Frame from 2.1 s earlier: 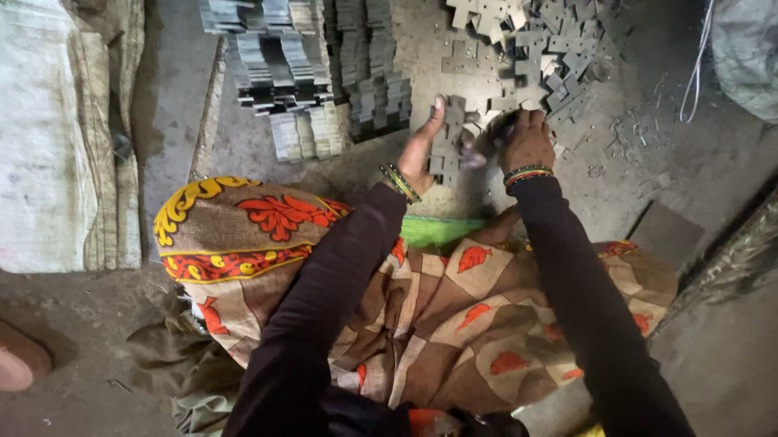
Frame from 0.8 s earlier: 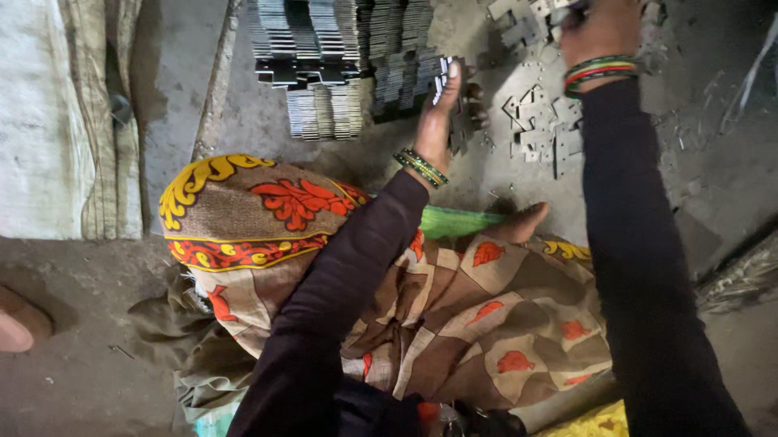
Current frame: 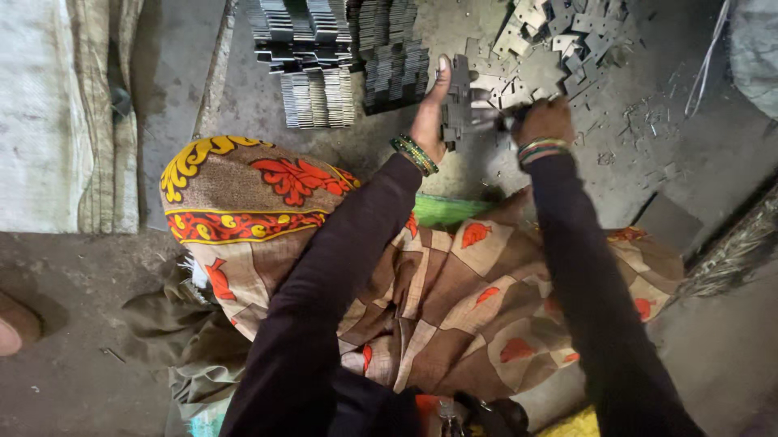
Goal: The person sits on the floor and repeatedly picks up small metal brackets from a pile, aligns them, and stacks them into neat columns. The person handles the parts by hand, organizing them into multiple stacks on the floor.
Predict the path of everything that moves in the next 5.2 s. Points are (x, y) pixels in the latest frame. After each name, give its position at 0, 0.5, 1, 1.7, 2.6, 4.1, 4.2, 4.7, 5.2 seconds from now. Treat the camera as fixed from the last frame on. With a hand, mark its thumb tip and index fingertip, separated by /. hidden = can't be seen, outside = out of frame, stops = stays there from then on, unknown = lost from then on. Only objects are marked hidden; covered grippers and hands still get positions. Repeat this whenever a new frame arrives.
stack of metal brackets: (455, 102) (465, 118) (469, 115) (463, 122) (481, 124) (466, 114) (466, 115) (451, 110) (451, 104)
notched metal bracket: hidden hidden hidden hidden hidden (557, 95) (526, 110) hidden hidden
left hand: (440, 66)/(476, 75) (456, 87)/(484, 99) (464, 82)/(489, 94) (473, 98)/(482, 109) (482, 89)/(502, 111) (469, 78)/(486, 96) (469, 78)/(488, 94) (462, 83)/(463, 82) (460, 80)/(469, 81)
right hand: (520, 110)/(543, 95) (558, 110)/(560, 80) (662, 114)/(677, 108) (547, 135)/(554, 129) (537, 115)/(560, 88) (560, 119)/(572, 109) (548, 118)/(560, 102) (529, 117)/(532, 113) (511, 136)/(537, 132)

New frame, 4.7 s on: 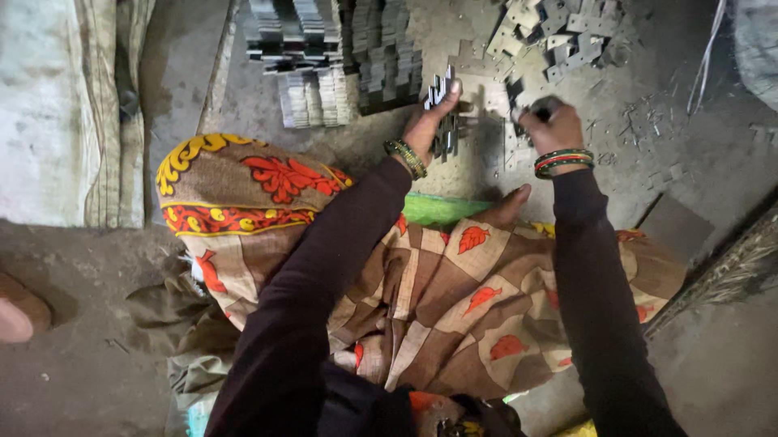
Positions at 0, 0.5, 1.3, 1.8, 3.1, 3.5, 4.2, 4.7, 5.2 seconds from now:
stack of metal brackets: (442, 114) (439, 107) (440, 108) (443, 101) (434, 88) (438, 86) (462, 86) (460, 96) (460, 99)
left hand: (451, 87)/(454, 86) (447, 84)/(458, 85) (450, 85)/(459, 89) (456, 85)/(462, 88) (438, 71)/(424, 65) (438, 64)/(444, 62) (471, 72)/(475, 67) (447, 64)/(471, 60) (465, 82)/(462, 72)
right hand: (520, 120)/(524, 116) (507, 139)/(533, 135) (513, 121)/(530, 114) (530, 91)/(531, 92) (525, 24)/outside (496, 83)/(507, 46) (620, 6)/outside (555, 101)/(573, 69) (582, 46)/(592, 39)

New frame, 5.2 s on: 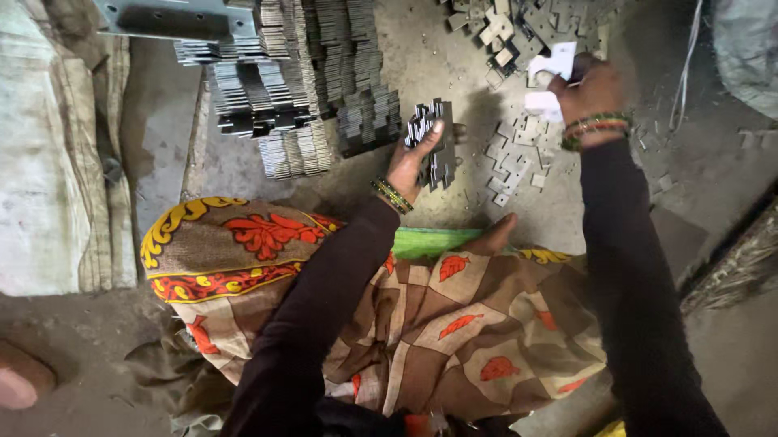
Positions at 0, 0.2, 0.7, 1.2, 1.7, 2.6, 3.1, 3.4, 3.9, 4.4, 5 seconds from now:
stack of metal brackets: (434, 143) (428, 143) (422, 157) (417, 167) (414, 168) (413, 159) (416, 167) (390, 171) (291, 224) (324, 205) (366, 229)
left hand: (436, 129)/(435, 115) (435, 130)/(438, 119) (413, 123)/(444, 120) (429, 135)/(445, 130) (430, 134)/(442, 127) (425, 135)/(436, 124) (413, 128)/(441, 119) (375, 132)/(396, 113) (254, 184)/(285, 152) (327, 171)/(334, 156) (392, 181)/(394, 170)
right hand: (550, 82)/(561, 73) (543, 120)/(539, 98) (548, 157)/(564, 139) (537, 165)/(550, 142) (521, 156)/(532, 147) (493, 142)/(516, 133) (530, 165)/(561, 169) (520, 158)/(534, 153) (547, 132)/(557, 127) (499, 129)/(515, 126) (405, 195)/(407, 160)

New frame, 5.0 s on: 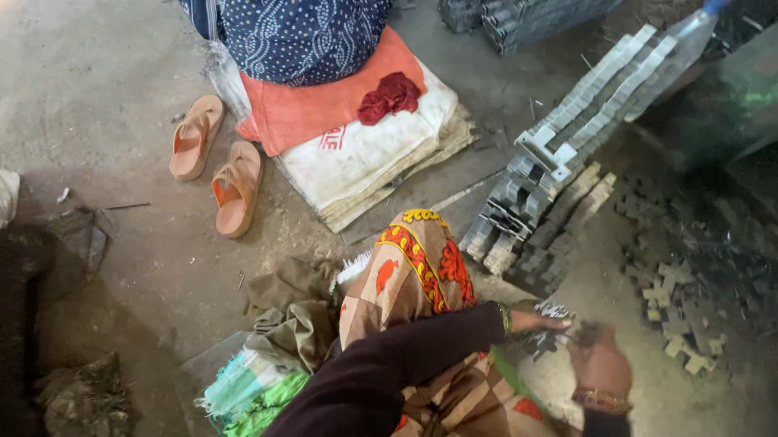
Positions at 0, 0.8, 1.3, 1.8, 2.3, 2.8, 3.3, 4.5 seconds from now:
stack of metal brackets: (550, 328) (574, 346) (573, 345) (564, 346) (585, 291) (570, 283) stops
left hand: (566, 328)/(562, 327) (551, 359)/(576, 326) (554, 352)/(575, 318) (543, 342)/(559, 312) (618, 299)/(650, 274) (637, 317)/(657, 315) (629, 329)/(644, 323) (581, 308)/(585, 327)
right hand: (568, 345)/(589, 327) (565, 369)/(596, 346) (557, 360)/(612, 350) (560, 366)/(585, 337) (549, 301)/(576, 284) (758, 359)/outside (679, 378)/(735, 377) (604, 373)/(619, 378)

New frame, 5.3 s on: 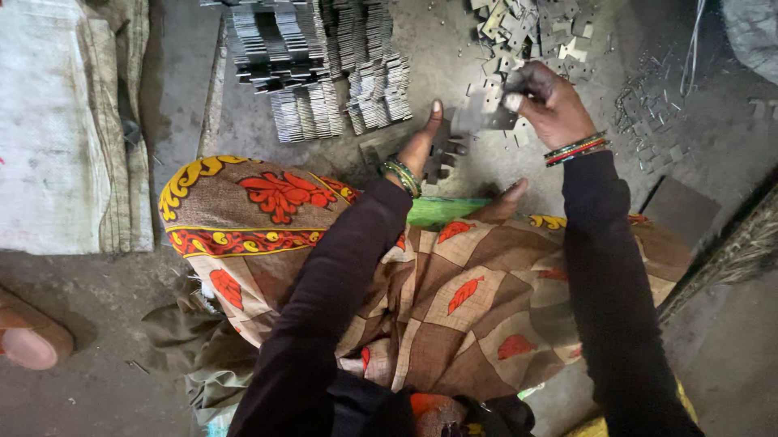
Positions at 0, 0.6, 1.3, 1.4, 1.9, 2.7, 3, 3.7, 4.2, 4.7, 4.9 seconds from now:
small stack of metal brackets: (440, 148) (445, 119) (449, 119) (448, 120) (440, 118) (444, 122) (447, 119) (448, 122) (444, 118) stops
notched metal bracket: hidden hidden hidden hidden hidden (557, 87) (493, 111) hidden hidden hidden hidden
left hand: (436, 100)/(451, 121) (432, 98)/(453, 103) (443, 98)/(467, 96) (451, 97)/(469, 95) (450, 106)/(452, 102) (452, 106)/(461, 104) (444, 94)/(462, 96) (445, 90)/(471, 101) (435, 90)/(464, 95) (449, 109)/(465, 99) (450, 110)/(465, 94)
right hand: (514, 103)/(519, 89) (504, 119)/(526, 84) (542, 95)/(557, 85) (540, 97)/(552, 94) (543, 44)/(563, 32) (554, 101)/(578, 73) (536, 101)/(529, 95) (583, 91)/(614, 47) (536, 95)/(546, 63) (557, 89)/(583, 77) (550, 90)/(577, 83)

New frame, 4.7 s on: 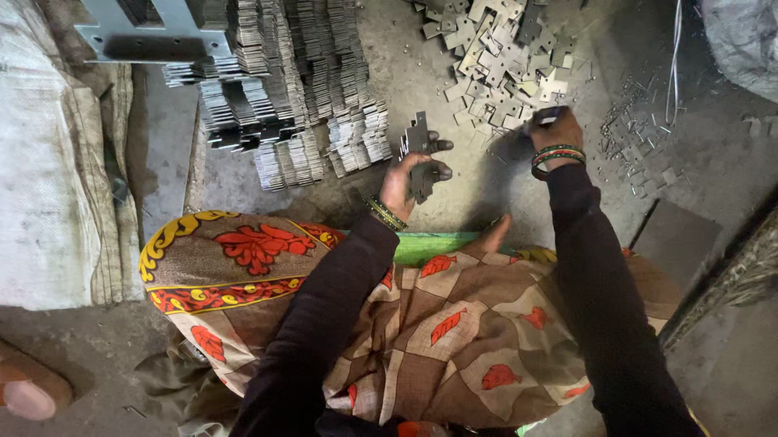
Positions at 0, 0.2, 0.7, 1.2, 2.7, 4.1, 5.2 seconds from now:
left hand: (422, 153)/(439, 142) (424, 155)/(437, 138) (408, 138)/(427, 134) (407, 137)/(419, 132) (398, 125)/(431, 128) (400, 136)/(432, 141) (388, 138)/(417, 136)
right hand: (533, 123)/(558, 111) (527, 124)/(553, 116) (505, 137)/(508, 130) (514, 123)/(530, 111) (516, 59)/(546, 23) (521, 139)/(539, 118) (482, 133)/(484, 103)

